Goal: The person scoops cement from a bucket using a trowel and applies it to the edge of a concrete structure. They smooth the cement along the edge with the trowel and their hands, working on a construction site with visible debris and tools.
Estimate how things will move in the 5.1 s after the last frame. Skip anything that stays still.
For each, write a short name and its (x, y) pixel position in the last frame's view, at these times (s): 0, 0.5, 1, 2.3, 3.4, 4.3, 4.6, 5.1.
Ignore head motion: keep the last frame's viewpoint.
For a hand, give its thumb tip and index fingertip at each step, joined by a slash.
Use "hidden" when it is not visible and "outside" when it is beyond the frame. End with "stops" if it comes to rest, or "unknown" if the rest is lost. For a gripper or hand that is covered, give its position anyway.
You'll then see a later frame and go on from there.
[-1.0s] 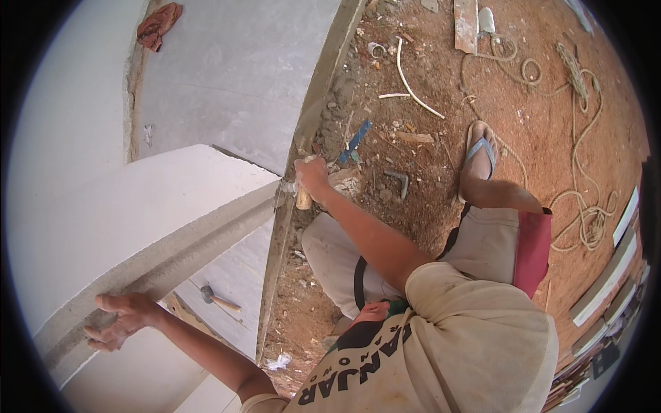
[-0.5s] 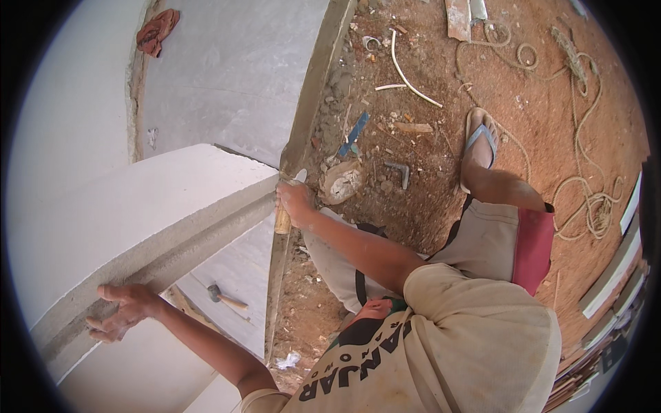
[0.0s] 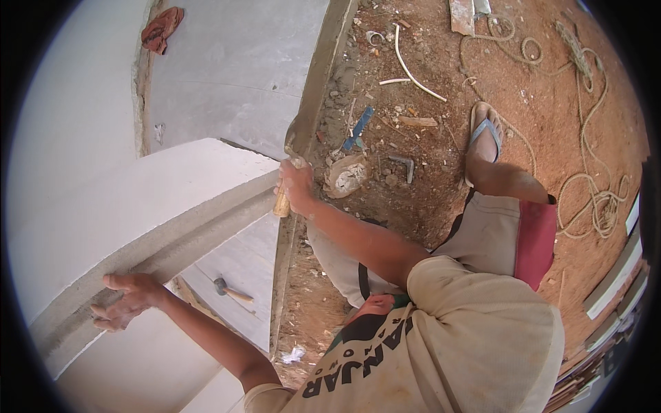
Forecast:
trowel with wooden handle: (290, 167) (298, 143) (313, 82) (329, 133) (360, 104) (360, 90) (357, 79) (309, 97)
left hand: (101, 274)/(93, 306) (103, 268)/(92, 300) (103, 275)/(93, 306) (102, 278)/(92, 310) (105, 273)/(97, 305) (106, 267)/(94, 301) (108, 261)/(94, 297) (111, 270)/(95, 300)
right hand: (279, 163)/(281, 168) (293, 137)/(295, 141) (307, 75)/(308, 78) (322, 136)/(325, 140) (357, 93)/(357, 95) (357, 86)/(357, 89) (353, 79)/(355, 81) (301, 116)/(309, 110)

